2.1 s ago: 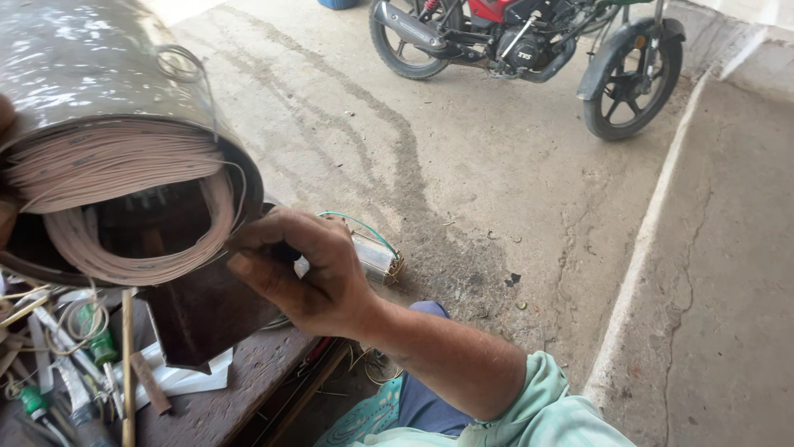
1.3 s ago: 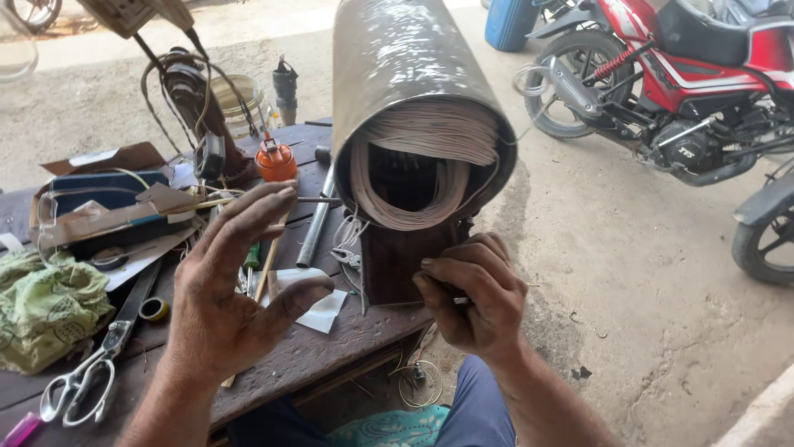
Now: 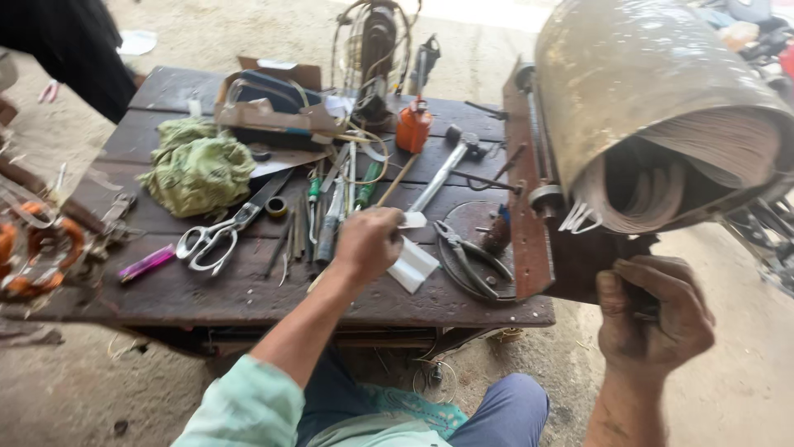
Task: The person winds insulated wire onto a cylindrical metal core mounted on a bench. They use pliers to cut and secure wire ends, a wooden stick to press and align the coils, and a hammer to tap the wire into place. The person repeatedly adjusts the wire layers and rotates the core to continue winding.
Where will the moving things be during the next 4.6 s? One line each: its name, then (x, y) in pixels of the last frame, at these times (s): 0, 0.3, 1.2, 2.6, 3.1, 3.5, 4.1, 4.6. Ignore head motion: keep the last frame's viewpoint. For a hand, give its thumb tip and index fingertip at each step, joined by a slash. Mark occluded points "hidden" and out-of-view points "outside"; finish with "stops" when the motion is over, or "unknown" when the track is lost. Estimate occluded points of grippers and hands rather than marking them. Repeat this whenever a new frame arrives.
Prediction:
cylindrical metal motor stator with wire coils: (661, 118) (666, 120) (666, 120) (591, 101) (609, 100) (614, 102) (604, 107) (658, 99)
rusty brown swivel cradle stand: (558, 236) (579, 245) (579, 245) (561, 245) (592, 258) (589, 257) (587, 270) (582, 270)
white insulation paper strip: (407, 221) (436, 278) (536, 343) (692, 204) (709, 213) (727, 212) (758, 209) hidden
left hand: (396, 230)/(402, 225) (413, 286)/(409, 286) (499, 325)/(513, 309) (513, 2)/(534, 14) outside/(560, 32) (562, 10)/(551, 43) (547, 12)/(538, 44) (553, 12)/(544, 40)
right hand: (605, 274)/(626, 270) (526, 374)/(598, 335) (534, 352)/(538, 349) (707, 242)/(714, 225) (697, 241)/(717, 198) (683, 235)/(712, 187) (765, 228)/(776, 211) (659, 207)/(674, 189)

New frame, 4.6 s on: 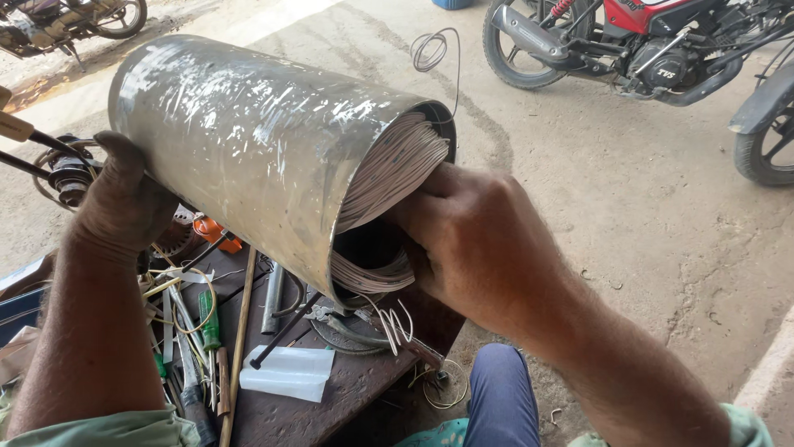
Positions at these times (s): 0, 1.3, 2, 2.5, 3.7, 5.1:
cylindrical metal motor stator with wire coils: (283, 155) (271, 163) (318, 116) (314, 116) (190, 190) (177, 204)
rusty brown swivel cradle stand: (385, 317) (350, 279) (319, 256) (310, 250) (277, 276) (300, 269)
left hand: (106, 141)/(208, 109) (121, 143)/(181, 129) (378, 371)/(332, 322) (327, 372)/(257, 323) (295, 310)/(226, 245) (290, 301)/(208, 216)
right hand: (384, 234)/(381, 210) (406, 180)/(409, 164) (410, 37)/(393, 37) (425, 49)/(414, 51) outside/(347, 17) (380, 7)/(358, 13)

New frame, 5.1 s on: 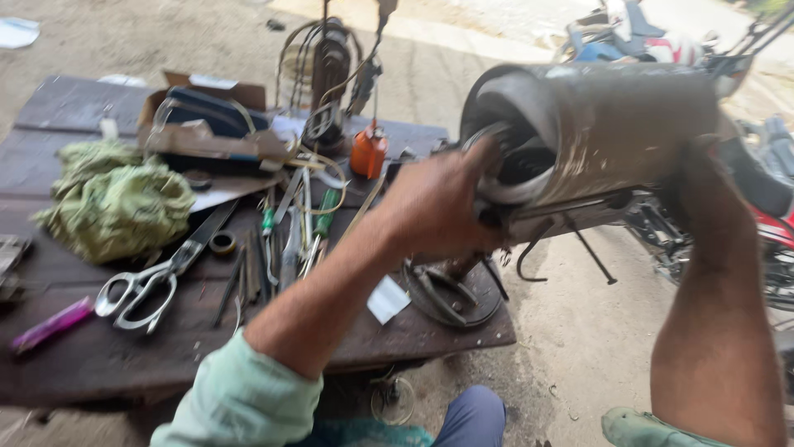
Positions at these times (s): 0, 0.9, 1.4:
cylindrical metal motor stator with wire coils: (589, 134) (660, 245) (660, 245)
rusty brown swivel cradle stand: (546, 223) (548, 303) (548, 303)
translucent white insulation sheet: (386, 298) (377, 288) (437, 342)
left hand: (508, 241)/(491, 147) (360, 302)/(379, 292) (406, 355)/(423, 333)
right hand: (693, 102)/(660, 94) outside outside

